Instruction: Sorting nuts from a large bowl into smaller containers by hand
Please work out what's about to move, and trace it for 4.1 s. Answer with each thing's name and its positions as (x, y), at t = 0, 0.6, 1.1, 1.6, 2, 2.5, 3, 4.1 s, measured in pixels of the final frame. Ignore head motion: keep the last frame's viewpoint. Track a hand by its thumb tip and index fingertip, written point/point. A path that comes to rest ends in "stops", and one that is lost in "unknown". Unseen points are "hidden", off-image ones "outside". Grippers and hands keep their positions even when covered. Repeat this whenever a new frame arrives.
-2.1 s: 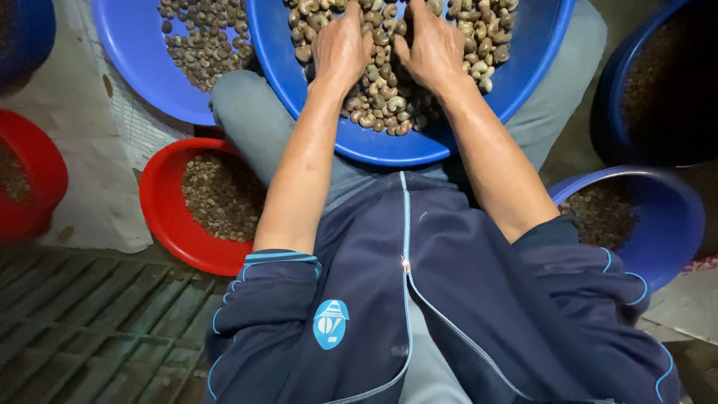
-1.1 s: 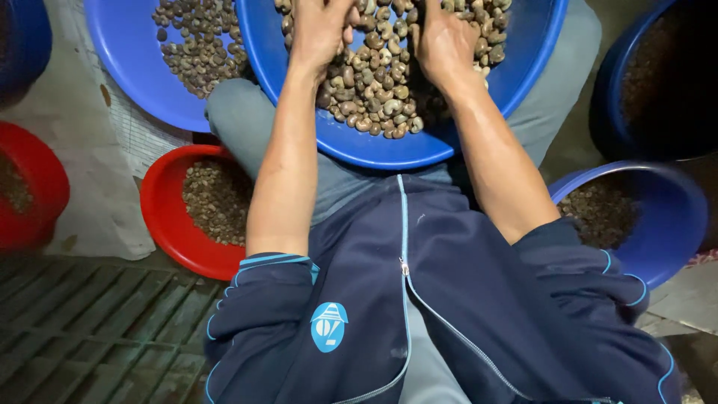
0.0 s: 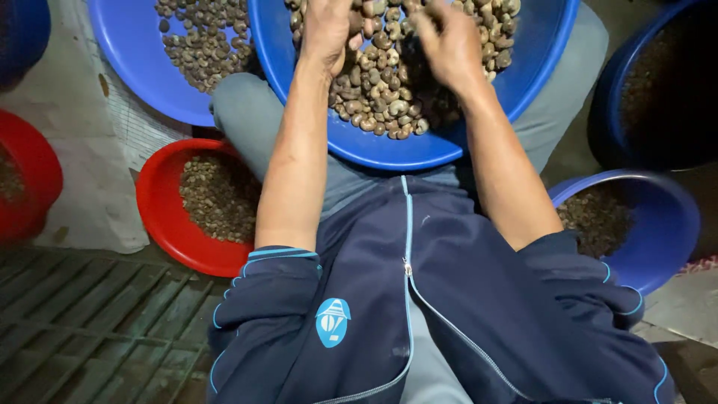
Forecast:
handful of cashew nuts: (359, 20) (366, 14) (371, 10) (400, 56) (394, 50) (383, 47) (246, 45) hidden
left hand: outside (369, 26)/(368, 1) (395, 10)/(388, 9) (386, 2)/(416, 36) (378, 16)/(398, 4) (367, 8)/(394, 16) (206, 5)/(241, 26) (360, 13)/(352, 19)
right hand: (415, 17)/(419, 10) (413, 58)/(421, 43) (408, 46)/(423, 47) outside (421, 18)/outside (405, 47)/outside (409, 66)/(409, 39) (432, 93)/(434, 77)

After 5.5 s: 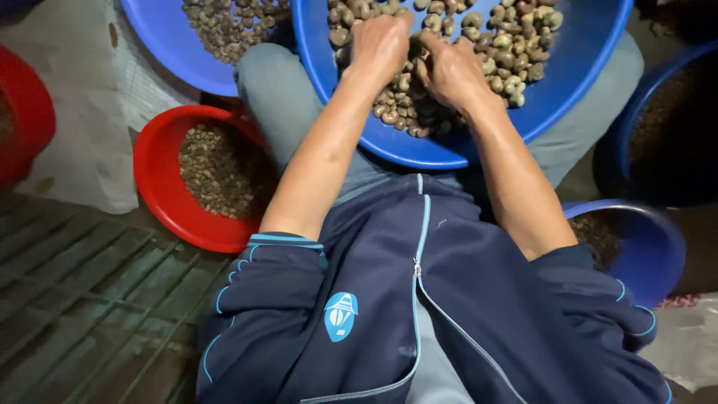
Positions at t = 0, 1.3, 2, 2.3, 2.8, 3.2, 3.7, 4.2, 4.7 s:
handful of cashew nuts: hidden hidden outside (416, 4) (404, 13) (414, 3) (415, 16) (452, 27) (435, 10)
left hand: (398, 29)/(397, 28) (430, 27)/(422, 26) outside (419, 20)/outside (423, 17)/(418, 15) outside outside outside/(453, 11) outside
right hand: (424, 62)/(422, 40) (457, 24)/(470, 3) outside outside/(447, 4) outside/(463, 19) (450, 51)/(458, 42) (454, 38)/(456, 44) outside (514, 0)/outside

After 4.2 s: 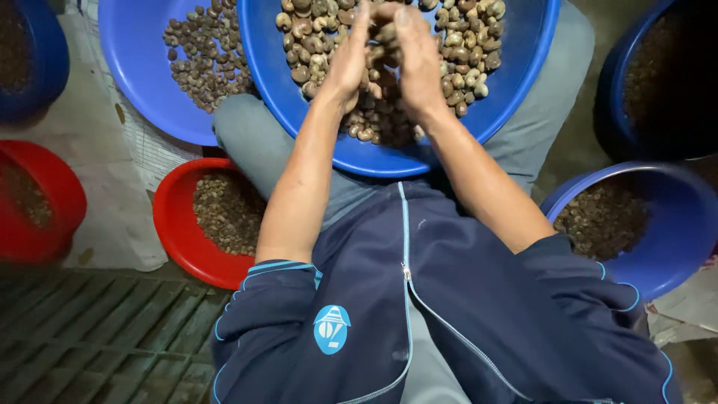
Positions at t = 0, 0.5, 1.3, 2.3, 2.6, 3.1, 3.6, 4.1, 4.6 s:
handful of cashew nuts: (383, 50) (357, 42) (185, 73) hidden hidden hidden hidden hidden hidden
left hand: (359, 11)/(388, 34) (340, 6)/(368, 18) (135, 66)/(152, 60) (360, 53)/(366, 43) (361, 39)/(364, 26) (359, 47)/(367, 34) (364, 41)/(367, 54) (353, 6)/(356, 33) (363, 41)/(363, 25)
right hand: (400, 20)/(378, 13) (429, 16)/outside (383, 93)/(384, 39) (402, 58)/(395, 41) (398, 58)/(398, 39) (399, 54)/(391, 40) (407, 41)/(409, 23) (400, 57)/(389, 38) (397, 55)/(402, 47)

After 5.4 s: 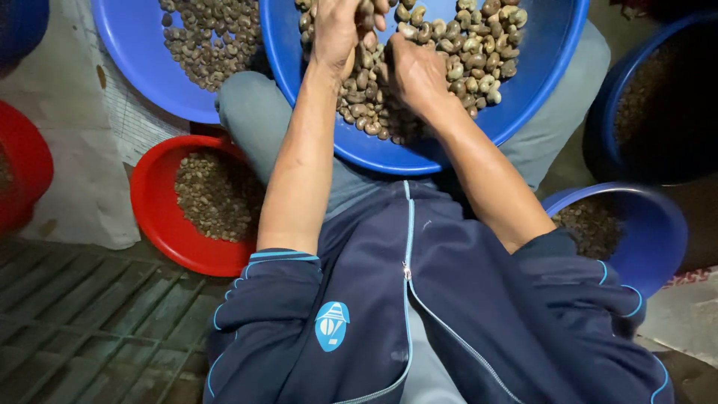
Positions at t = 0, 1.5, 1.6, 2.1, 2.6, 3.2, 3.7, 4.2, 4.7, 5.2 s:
handful of cashew nuts: (366, 16) hidden (368, 15) hidden hidden (371, 35) (388, 39) (402, 42) (397, 42) (332, 24)
handful of cashew nuts: hidden hidden (436, 37) hidden hidden hidden (456, 26) (462, 30) hidden hidden
left hand: outside/(382, 3) (384, 34)/(377, 12) (391, 22)/(385, 20) (375, 10)/(374, 23) (372, 47)/(374, 30) outside/(394, 9) (399, 63)/(394, 53) (419, 49)/(409, 46) (376, 1)/outside outside/(339, 12)
right hand: (397, 53)/(400, 49) (412, 28)/(420, 29) (435, 16)/(430, 20) (420, 14)/(422, 33) (422, 51)/(417, 34) (413, 46)/(418, 44) outside/(455, 1) outside/(467, 7) (424, 15)/outside (355, 306)/(325, 278)

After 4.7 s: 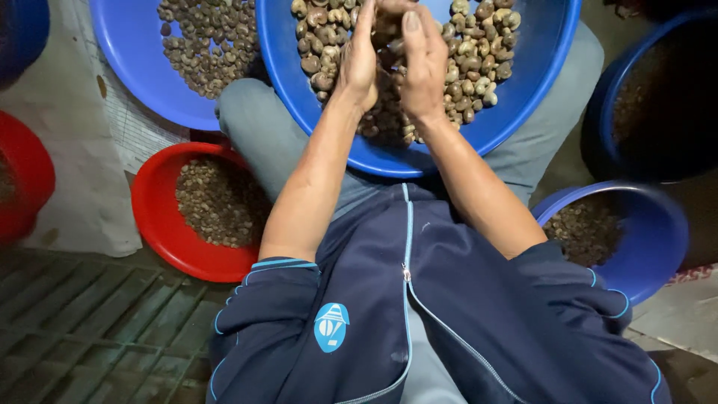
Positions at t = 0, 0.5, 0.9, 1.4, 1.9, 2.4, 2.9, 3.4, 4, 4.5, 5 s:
handful of cashew nuts: (388, 47) (324, 31) (181, 49) hidden hidden hidden hidden hidden hidden hidden hidden
left hand: (367, 8)/(394, 3) outside/(331, 19) (145, 30)/(158, 25) unknown
right hand: (413, 21)/(385, 6) (349, 307)/(318, 279) outside/(342, 383) outside/(338, 392) outside/(331, 380) (378, 395)/(302, 362) (389, 116)/(385, 87) (403, 38)/(389, 8) (418, 16)/(423, 23) (387, 40)/(401, 20) outside/(448, 16)

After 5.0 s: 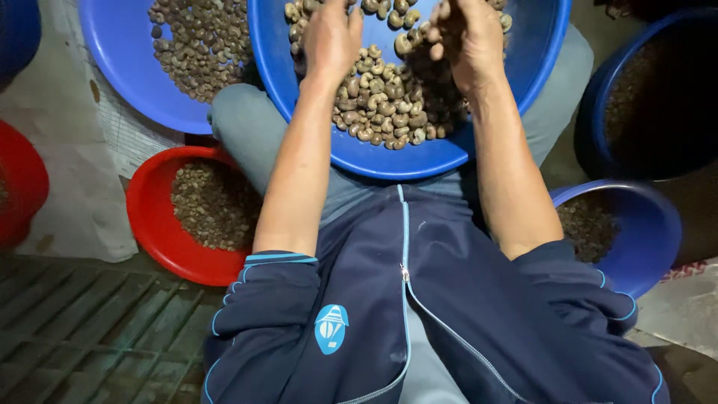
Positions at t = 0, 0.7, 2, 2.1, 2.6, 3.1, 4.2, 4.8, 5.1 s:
handful of cashew nuts: hidden hidden (383, 44) (387, 40) (367, 48) (225, 15) hidden hidden hidden
left hand: (354, 7)/outside (381, 29)/(375, 24) outside/(399, 26) (374, 5)/(403, 27) (342, 25)/outside outside/(209, 8) (358, 9)/outside (365, 13)/outside (369, 22)/(375, 28)
right hand: outside/(446, 14) (415, 32)/(416, 34) (398, 32)/(408, 22) (386, 49)/(394, 34) (363, 64)/(359, 11) (418, 43)/(421, 6) (411, 103)/(412, 64) (396, 76)/(400, 56) (406, 66)/(397, 53)

